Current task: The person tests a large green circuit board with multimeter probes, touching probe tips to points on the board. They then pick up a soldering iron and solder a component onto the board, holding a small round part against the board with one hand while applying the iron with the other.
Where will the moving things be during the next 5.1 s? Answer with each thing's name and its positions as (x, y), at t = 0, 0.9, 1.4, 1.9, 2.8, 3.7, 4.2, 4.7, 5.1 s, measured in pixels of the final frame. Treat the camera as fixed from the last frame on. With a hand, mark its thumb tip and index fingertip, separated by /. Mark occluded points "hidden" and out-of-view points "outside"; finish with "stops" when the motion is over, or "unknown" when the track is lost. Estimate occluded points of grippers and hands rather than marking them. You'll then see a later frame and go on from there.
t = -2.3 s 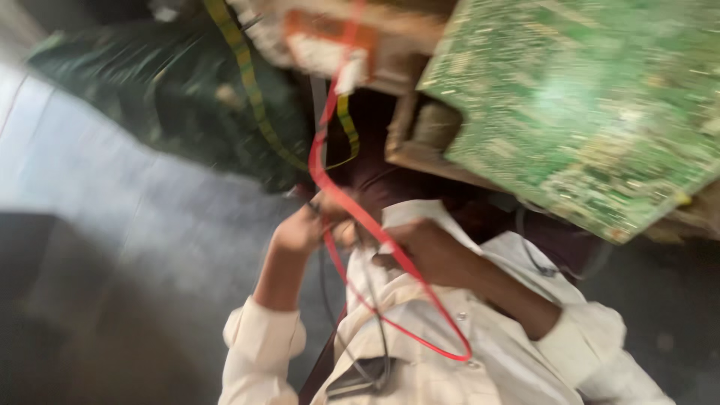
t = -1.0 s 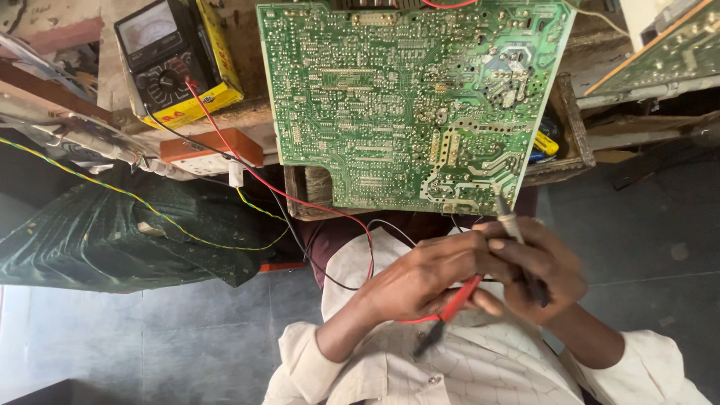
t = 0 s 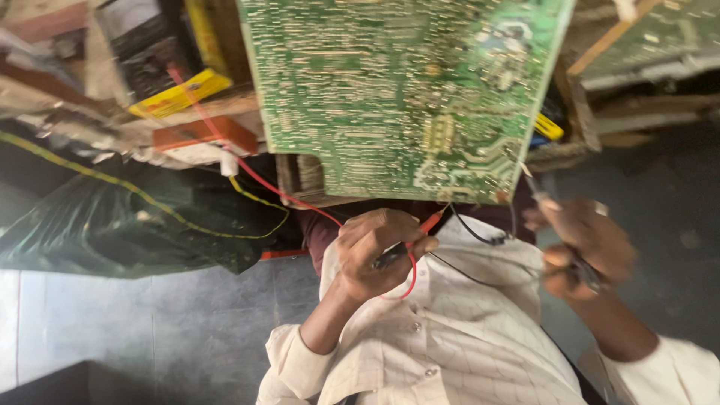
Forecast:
red multimeter probe: (411, 239) (345, 191) (111, 77) (226, 133) (419, 226) (440, 213) (442, 210) (449, 199) (451, 199)
black multimeter probe: (562, 236) (573, 206) (550, 209) (536, 224) (523, 221) (524, 214) (520, 211) (531, 194) (535, 198)
left hand: (438, 236)/(414, 231) (341, 185)/(344, 174) (158, 63)/(118, 38) unknown
right hand: (553, 235)/(547, 201) (551, 203)/(563, 187) (535, 213)/(550, 197) (522, 228)/(533, 210) (510, 217)/(522, 204) (509, 211)/(521, 200) (507, 208)/(520, 197) (521, 202)/(528, 189) (524, 199)/(528, 186)

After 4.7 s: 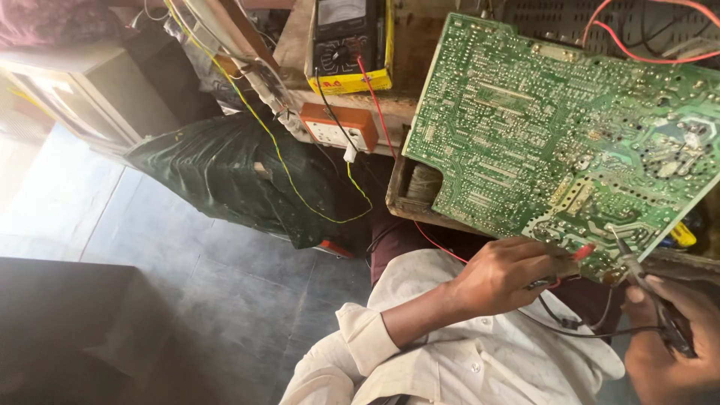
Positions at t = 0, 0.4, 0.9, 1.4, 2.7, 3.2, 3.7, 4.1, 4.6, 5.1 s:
red multimeter probe: (562, 267) (566, 268) (559, 278) (582, 316) (636, 332) (627, 320) (625, 312) (660, 307) (654, 297) (651, 296)
black multimeter probe: (652, 298) (659, 304) (644, 309) (574, 348) (538, 275) (548, 271) stops
left hand: (550, 285)/(574, 266) (550, 287)/(578, 270) (542, 289)/(573, 277) (559, 318)/(596, 302) (555, 272)/(570, 257) (564, 272)/(568, 256) (564, 272)/(573, 256) stops
right hand: (636, 302)/(651, 292) (644, 300)/(655, 288) (625, 302)/(647, 297) (567, 332)/(582, 324) (623, 316)/(636, 302) (621, 313)/(628, 297) (617, 308)/(627, 294) (640, 291)/(662, 279) (634, 285)/(654, 267) (642, 295)/(654, 267)

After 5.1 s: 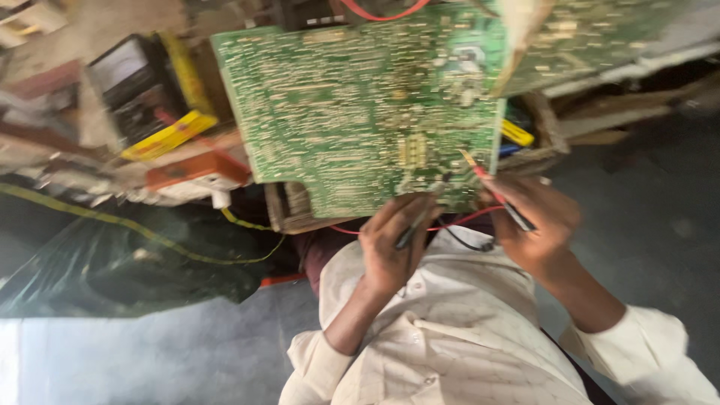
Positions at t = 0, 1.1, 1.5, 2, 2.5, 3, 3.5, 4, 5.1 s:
red multimeter probe: (499, 197) (508, 183) (510, 195) (503, 208) (501, 206) (511, 193) (482, 173) (486, 169) (485, 163)
right hand: (497, 198)/(488, 174) (502, 177)/(493, 166) (501, 186)/(497, 172) (485, 201)/(489, 187) (487, 199)/(485, 188) (486, 188)/(493, 175) (459, 174)/(473, 164) (464, 173)/(476, 165) (465, 163)/(478, 158)

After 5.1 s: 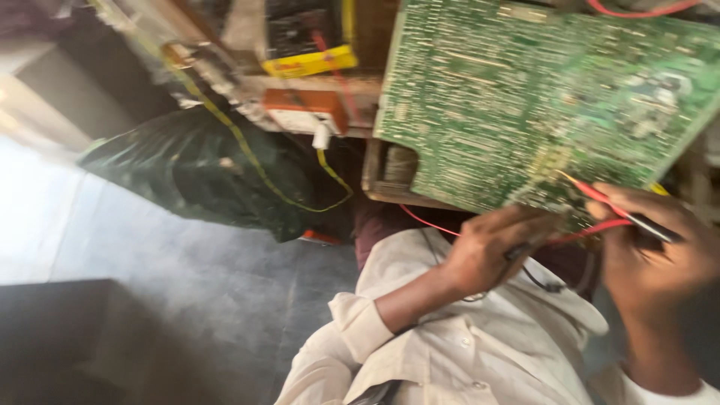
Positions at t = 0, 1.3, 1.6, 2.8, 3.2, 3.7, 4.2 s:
red multimeter probe: (624, 213) (645, 226) (638, 225) (680, 233) (671, 231) (664, 228) (666, 220)
left hand: (539, 241)/(559, 215) (541, 236)/(551, 217) (534, 240)/(550, 220) (537, 235)/(545, 219) (537, 234)/(544, 219) (536, 236)/(544, 221) (537, 235)/(551, 215)
right hand: (598, 203)/(618, 205) (616, 213)/(640, 211) (615, 214)/(633, 212) (646, 217)/(675, 222) (640, 218)/(669, 219) (634, 215)/(662, 216) (636, 220)/(658, 223)

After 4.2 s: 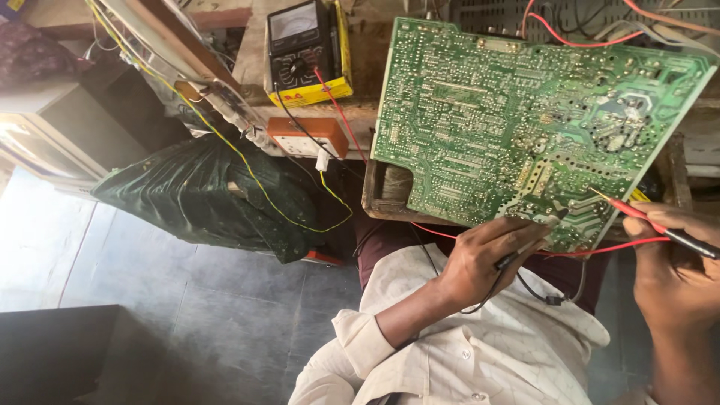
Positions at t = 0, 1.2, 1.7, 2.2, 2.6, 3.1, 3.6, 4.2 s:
red multimeter probe: (661, 228) (648, 235) (645, 235) (645, 236) (644, 236) (644, 236) (646, 236) (651, 235)
left hand: (535, 247)/(547, 226) (531, 246)/(535, 230) (528, 247)/(533, 231) (528, 247)/(533, 231) (526, 248)/(533, 231) (527, 248)/(534, 231) (531, 247)/(535, 230) (532, 250)/(541, 228)
right hand: (632, 229)/(654, 231) (620, 222)/(643, 220) (616, 224)/(642, 222) (616, 223)/(640, 221) (615, 225)/(639, 222) (615, 223)/(639, 223) (617, 223)/(642, 228) (620, 226)/(648, 228)

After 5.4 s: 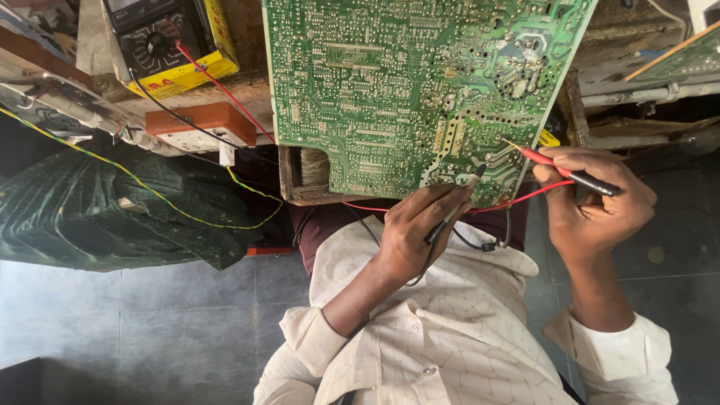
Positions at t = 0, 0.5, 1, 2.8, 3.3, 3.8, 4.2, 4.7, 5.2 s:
red multimeter probe: (566, 173) (560, 175) (558, 173) hidden hidden (509, 245) (509, 245) hidden hidden
black multimeter probe: (454, 206) (451, 208) (448, 211) hidden hidden (366, 235) (494, 279) (499, 274) (503, 268)
pink, white and blue bulb carton with wires: hidden hidden hidden outside outside outside outside (645, 219) (630, 119)

